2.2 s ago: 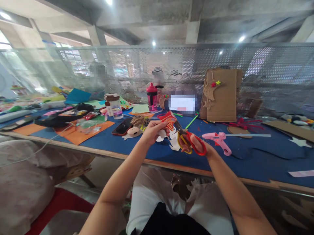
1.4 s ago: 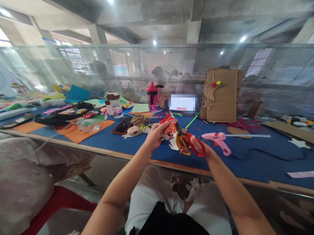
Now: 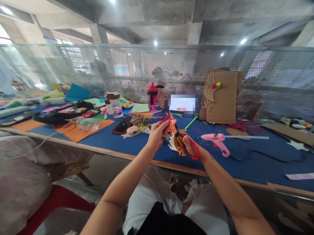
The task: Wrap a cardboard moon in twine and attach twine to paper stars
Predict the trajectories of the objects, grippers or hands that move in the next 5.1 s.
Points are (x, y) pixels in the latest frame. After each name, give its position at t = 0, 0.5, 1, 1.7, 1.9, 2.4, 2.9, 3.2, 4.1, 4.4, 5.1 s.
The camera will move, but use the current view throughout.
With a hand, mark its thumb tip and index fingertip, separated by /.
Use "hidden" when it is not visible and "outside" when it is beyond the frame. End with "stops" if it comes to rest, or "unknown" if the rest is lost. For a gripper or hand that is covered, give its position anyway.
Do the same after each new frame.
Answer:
red and yellow handled scissors: (181, 138) (181, 138) (180, 137) (180, 136) (180, 136) (184, 133) (186, 130) (190, 130) stops
red patterned paper star with white back: (170, 125) (170, 125) (170, 125) (169, 124) (169, 124) (169, 124) (170, 126) (170, 130) (174, 129) stops
left hand: (171, 121)/(171, 125) (171, 120)/(170, 126) (171, 120)/(170, 126) (171, 120)/(170, 125) (171, 120)/(170, 125) (171, 121)/(171, 125) (172, 127)/(172, 129) (176, 134)/(177, 134) (175, 129)/(172, 131) (177, 133)/(169, 134) (177, 134)/(168, 137)
right hand: (184, 137)/(178, 146) (186, 137)/(180, 147) (185, 137)/(181, 147) (183, 138)/(182, 148) (182, 137)/(182, 147) (185, 130)/(181, 141) (184, 129)/(180, 137) (181, 130)/(183, 135) (184, 128)/(185, 135) (183, 128)/(182, 132) (182, 130)/(182, 132)

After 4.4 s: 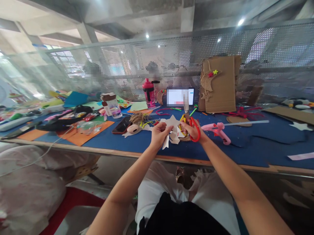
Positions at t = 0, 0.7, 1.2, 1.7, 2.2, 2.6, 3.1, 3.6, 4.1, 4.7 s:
red and yellow handled scissors: (188, 119) (188, 121) (190, 120) (190, 121) (183, 125) (179, 129) stops
red patterned paper star with white back: (172, 125) (172, 125) (173, 124) (173, 123) (162, 114) stops
left hand: (175, 127)/(168, 128) (175, 127)/(167, 132) (168, 122)/(169, 131) (176, 128)/(174, 131) (165, 114)/(157, 115) (165, 111)/(157, 112) (165, 112)/(158, 114) (166, 112)/(159, 116) (168, 113)/(163, 114) (169, 112)/(166, 113)
right hand: (180, 121)/(180, 125) (179, 123)/(181, 125) (182, 120)/(182, 123) (181, 122)/(181, 123) (179, 125)/(176, 131) (174, 133)/(172, 135) (177, 129)/(173, 137) (178, 128)/(174, 137) stops

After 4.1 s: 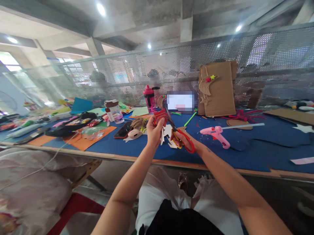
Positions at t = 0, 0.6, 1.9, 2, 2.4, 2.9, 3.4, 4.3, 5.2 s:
right hand: (176, 132)/(172, 141) (177, 132)/(172, 142) (176, 131)/(175, 142) (176, 131)/(175, 142) (175, 131)/(176, 141) (175, 132)/(177, 141) (176, 131)/(177, 142) (179, 134)/(176, 143) (180, 137)/(174, 142)

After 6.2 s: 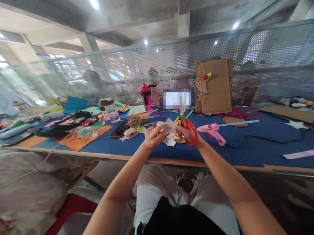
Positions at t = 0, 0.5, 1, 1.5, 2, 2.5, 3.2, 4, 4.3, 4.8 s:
red and yellow handled scissors: (184, 123) (182, 125) (182, 124) (181, 125) (177, 128) (173, 132) (172, 134) (172, 136) stops
red patterned paper star with white back: (168, 127) (170, 133) (169, 132) (168, 134) (158, 122) (153, 119) (152, 119) (155, 122) (155, 123) (154, 126)
left hand: (168, 133)/(170, 131) (169, 132)/(165, 134) (167, 131)/(163, 135) (171, 141)/(173, 145) (161, 125)/(157, 124) (156, 120)/(152, 119) (154, 120)/(150, 118) (158, 123)/(157, 121) (158, 124)/(156, 125) (156, 121)/(159, 122)
right hand: (175, 126)/(177, 130) (174, 128)/(176, 131) (174, 128)/(177, 130) (174, 130)/(176, 132) (175, 127)/(171, 134) (170, 136)/(169, 140) (170, 138)/(168, 141) (172, 134)/(169, 143) (173, 135)/(169, 143) (174, 139)/(169, 145)

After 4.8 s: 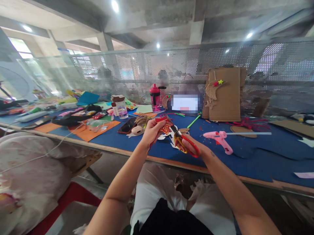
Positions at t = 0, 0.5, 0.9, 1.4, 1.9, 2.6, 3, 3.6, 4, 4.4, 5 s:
red and yellow handled scissors: (180, 138) (179, 139) (180, 140) (180, 139) (181, 138) (181, 137) (179, 137) (180, 137) (181, 137) (180, 135) (188, 128)
red patterned paper star with white back: (165, 125) (163, 127) (163, 127) (164, 126) (166, 125) (170, 124) stops
left hand: (168, 121)/(169, 122) (167, 123)/(168, 124) (168, 123)/(169, 124) (170, 122)/(170, 123) (168, 120)/(167, 123) (170, 119)/(171, 124) (171, 119)/(173, 125) stops
right hand: (183, 140)/(176, 146) (179, 145)/(177, 148) (182, 140)/(178, 147) (182, 138)/(179, 146) (182, 138)/(179, 146) (185, 140)/(178, 146) (183, 137)/(178, 146) (183, 137)/(179, 146) (182, 136)/(179, 145) (182, 136)/(182, 146) (186, 123)/(184, 134)

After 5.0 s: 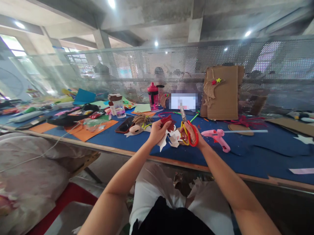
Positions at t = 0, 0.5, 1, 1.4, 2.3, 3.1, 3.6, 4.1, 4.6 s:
red and yellow handled scissors: (185, 127) (187, 124) (183, 128) (186, 125) (188, 125) (188, 124) (187, 124) (182, 126) (179, 131)
red patterned paper star with white back: (167, 123) (173, 127) (174, 135) (173, 129) (174, 127) (175, 127) (174, 127) (168, 123) (161, 120)
left hand: (171, 122)/(172, 125) (173, 131)/(171, 129) (176, 132)/(174, 133) (173, 128)/(172, 128) (174, 129)/(169, 131) (174, 129)/(169, 130) (175, 130)/(169, 132) (170, 123)/(170, 124) (165, 120)/(163, 120)
right hand: (184, 122)/(181, 133) (179, 128)/(182, 131) (178, 132)/(182, 134) (180, 127)/(184, 131) (181, 124)/(184, 128) (180, 125)/(184, 129) (180, 126)/(182, 129) (180, 125)/(177, 133) (174, 134)/(177, 139)

